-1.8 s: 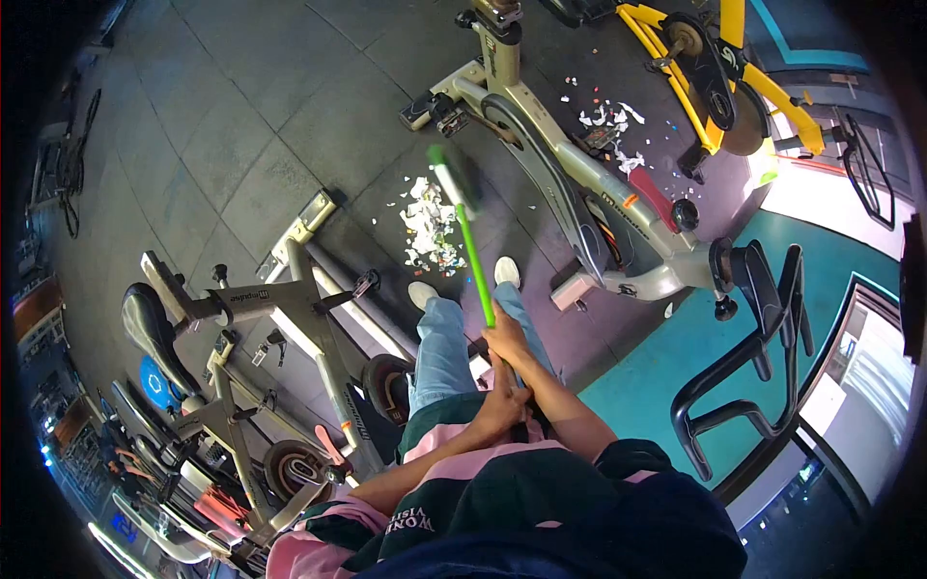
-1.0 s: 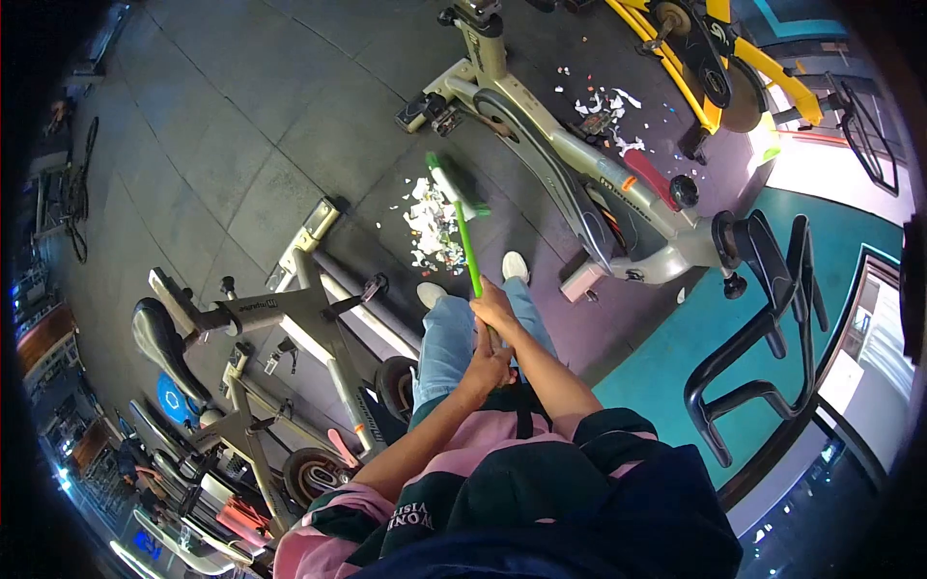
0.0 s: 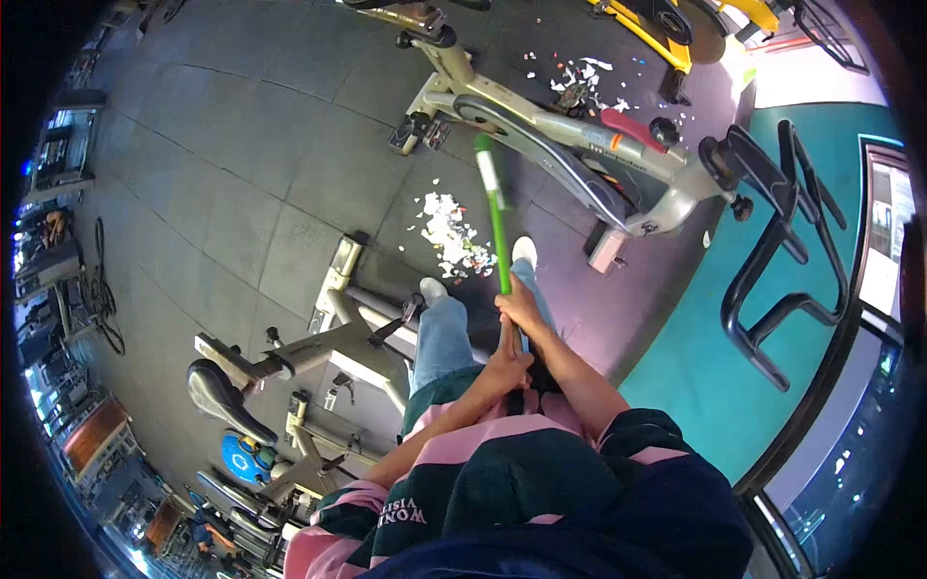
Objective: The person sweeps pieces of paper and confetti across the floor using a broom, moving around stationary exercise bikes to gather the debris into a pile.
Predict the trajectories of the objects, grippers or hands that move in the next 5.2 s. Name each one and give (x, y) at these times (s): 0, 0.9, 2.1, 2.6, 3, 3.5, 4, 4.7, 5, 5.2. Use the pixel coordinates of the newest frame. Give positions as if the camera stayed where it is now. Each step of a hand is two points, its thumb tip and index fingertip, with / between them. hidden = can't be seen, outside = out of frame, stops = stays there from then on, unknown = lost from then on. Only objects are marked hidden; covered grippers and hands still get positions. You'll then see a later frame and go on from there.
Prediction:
green broom: (498, 232) (478, 298) (496, 309) (506, 311) (509, 329) (519, 322) (478, 317) (457, 323) (495, 325) (517, 342)
pile of paper scraps and confetti: (452, 236) (452, 236) (452, 236) (452, 236) (452, 236) (452, 236) (435, 246) (422, 244) stops
left hand: (526, 357)/(499, 312) (460, 411)/(450, 367) (487, 404)/(476, 367) (515, 430)/(514, 398) (502, 410)/(506, 394) (484, 407)/(489, 397) (460, 419)/(468, 411) stops
right hand: (499, 298)/(505, 275) (457, 343)/(470, 329) (471, 350)/(480, 335) (505, 378)/(519, 351) (499, 374)/(503, 358) (512, 390)/(518, 380) (473, 377)/(478, 372) (455, 377)/(458, 373) (494, 397)/(506, 382) (507, 389)/(517, 382)

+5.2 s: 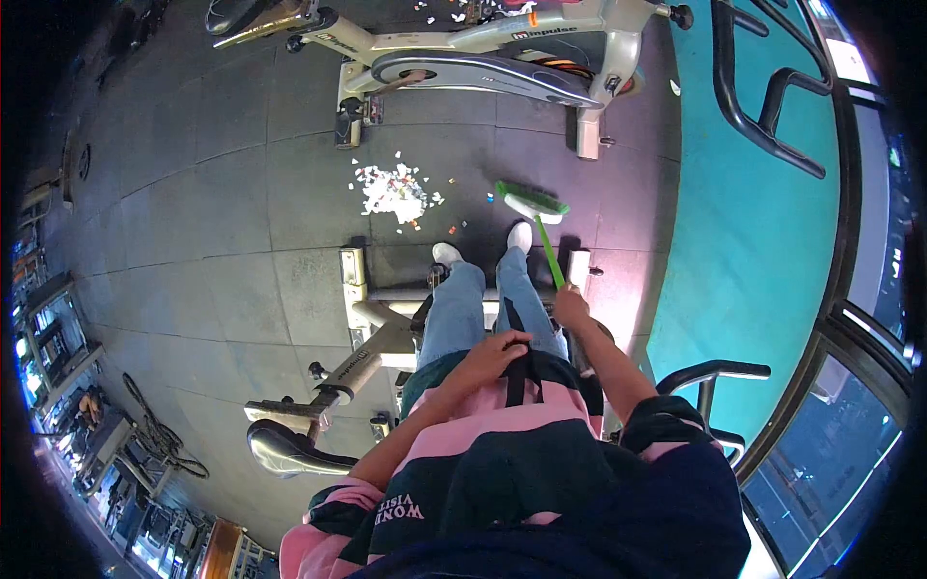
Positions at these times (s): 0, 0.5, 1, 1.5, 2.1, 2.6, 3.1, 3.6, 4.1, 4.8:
green broom: (547, 249) (515, 253) (468, 249) (471, 252) (479, 234) (443, 238) (424, 217) (453, 192) (482, 185) (464, 222)
pile of paper scraps and confetti: (394, 193) (394, 193) (388, 193) (365, 199) (365, 199) (365, 199) (370, 197) stops
left hand: (522, 347)/(528, 340) (519, 346)/(524, 338) (514, 348)/(520, 340) (503, 346)/(505, 335) (482, 344)/(486, 332) (476, 340)/(478, 326) (489, 330)/(488, 315) (514, 305)/(511, 293) (525, 292)/(522, 278) (481, 298)/(484, 287)
right hand: (561, 300)/(568, 290) (550, 320)/(553, 306) (498, 303)/(498, 297) (486, 299)/(487, 291) (501, 294)/(505, 272) (486, 295)/(485, 269) (460, 262)/(459, 249) (475, 230)/(477, 220) (519, 215)/(514, 207) (499, 276)/(501, 269)

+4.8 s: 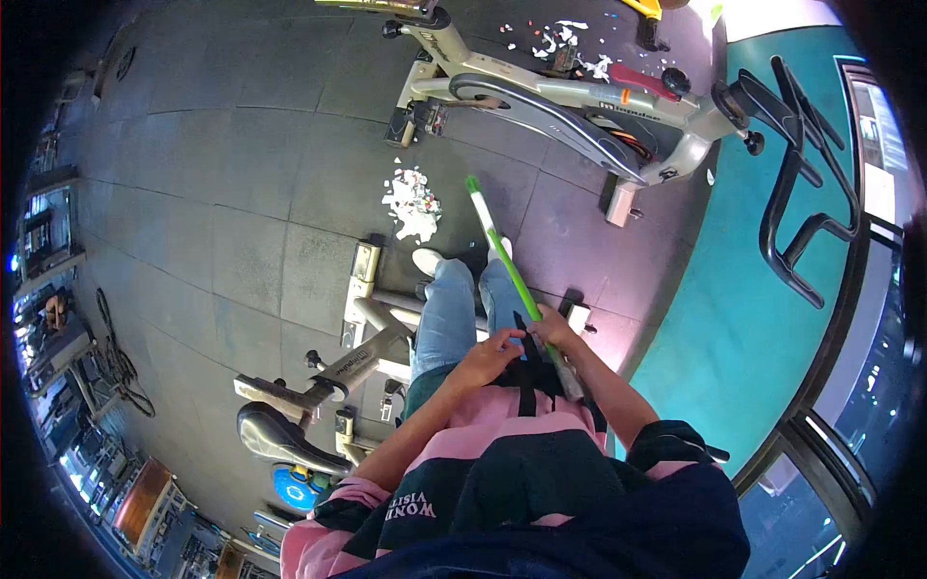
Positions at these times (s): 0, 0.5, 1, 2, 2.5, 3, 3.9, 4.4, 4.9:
green broom: (508, 266) (481, 255) (452, 260) (456, 227) (396, 240) (434, 253) (422, 267) (405, 250) (398, 264)
pile of paper scraps and confetti: (413, 203) (413, 203) (400, 201) (379, 202) (357, 204) (337, 203) (337, 203) (329, 207) (328, 210)
left hand: (518, 347)/(520, 336) (505, 346)/(507, 335) (497, 341)/(498, 328) (483, 332)/(491, 323) (450, 316)/(462, 325) (493, 348)/(505, 361) (478, 328)/(491, 342) (479, 343)/(494, 353) (467, 343)/(473, 352)
right hand: (527, 325)/(529, 319) (512, 328)/(512, 312) (476, 307)/(478, 304) (489, 285)/(487, 264) (414, 280)/(419, 276) (466, 311)/(469, 298) (451, 306)/(452, 299) (443, 308)/(443, 292) (432, 311)/(432, 297)

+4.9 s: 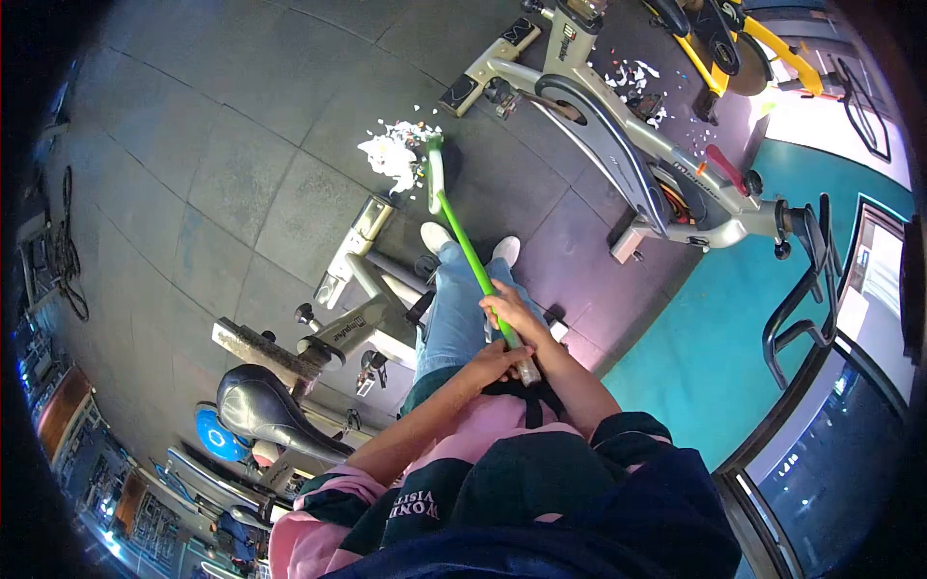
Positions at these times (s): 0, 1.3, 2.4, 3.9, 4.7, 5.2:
green broom: (465, 243) (454, 251) (444, 144) (458, 155) (468, 186) (455, 200)
pile of paper scraps and confetti: (397, 155) (395, 116) stops
left hand: (534, 348)/(524, 357) (557, 304)/(565, 311) (572, 184)/(582, 194) (593, 184)/(596, 190) (585, 195)/(590, 200) (580, 236)/(589, 241)
right hand: (483, 302)/(482, 287) (497, 278)/(494, 269) (511, 179)/(492, 157) (530, 185)/(507, 169) (531, 206)/(511, 191) (531, 230)/(517, 211)

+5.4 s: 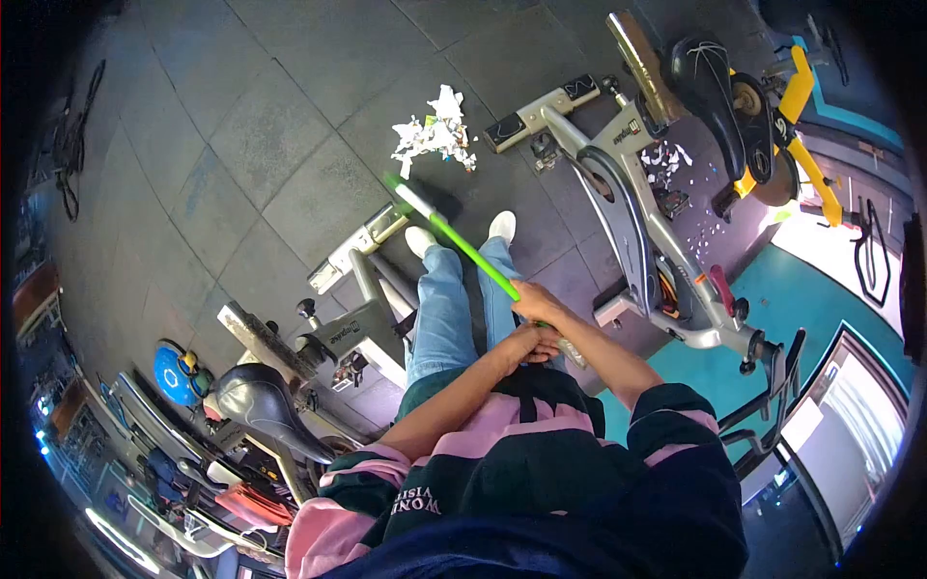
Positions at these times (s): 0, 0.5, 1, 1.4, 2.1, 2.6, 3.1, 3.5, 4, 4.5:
green broom: (471, 253) (450, 264) (445, 263) (468, 228) (496, 199) (558, 187) (537, 137) (545, 181) (512, 253) (439, 182)
left hand: (554, 332)/(558, 335) (527, 353)/(530, 355) (526, 356)/(531, 361) (538, 332)/(542, 338) (586, 288)/(588, 297) (619, 294)/(607, 303) (551, 219)/(535, 240) (530, 249)/(517, 267) (463, 167)/(454, 183) (394, 203)/(373, 213)
right hand: (516, 306)/(513, 285) (489, 317)/(486, 298) (495, 322)/(491, 297) (512, 301)/(512, 270) (548, 266)/(540, 230) (581, 261)/(582, 246) (529, 216)/(539, 210) (518, 253)/(532, 247) (469, 283)/(483, 280) (398, 198)/(401, 204)

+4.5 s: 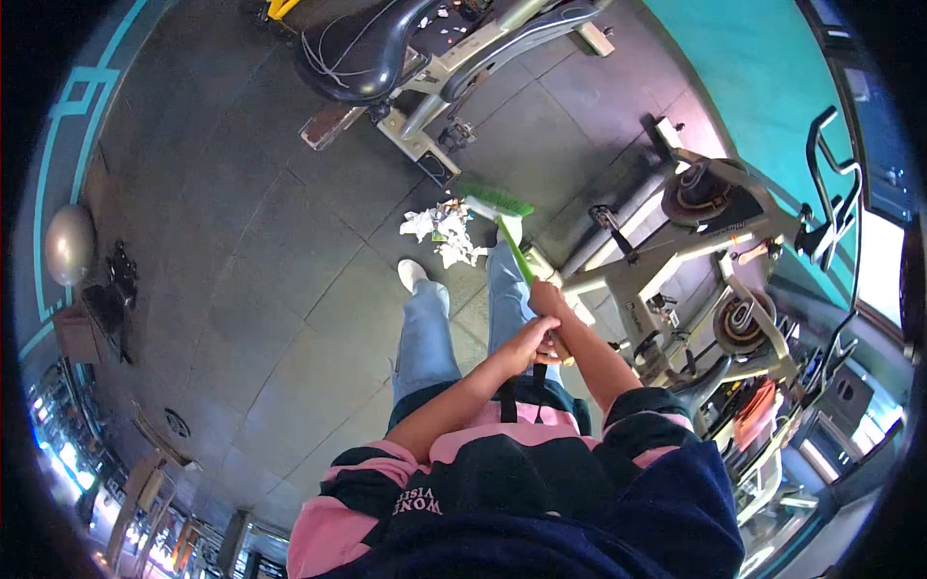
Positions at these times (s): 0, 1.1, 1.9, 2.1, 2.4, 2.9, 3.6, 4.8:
green broom: (517, 255) (508, 305) (473, 322) (446, 325) (454, 339) (466, 343) (475, 344) (551, 302)
pile of paper scraps and confetti: (446, 230) (446, 230) (446, 230) (422, 236) (420, 250) (420, 250) (423, 250) (422, 233)
left hand: (554, 316)/(557, 325) (540, 400)/(538, 391) (485, 416)/(464, 379) (460, 412)/(442, 376) (464, 443)/(451, 404) (480, 424)/(469, 396) (498, 422)/(496, 411) (533, 400)/(524, 368)
right hand: (535, 291)/(538, 285) (515, 359)/(519, 345) (464, 366)/(473, 358) (437, 361)/(445, 354) (445, 388)/(455, 377) (463, 378)/(465, 373) (475, 379)/(480, 370) (527, 352)/(544, 334)

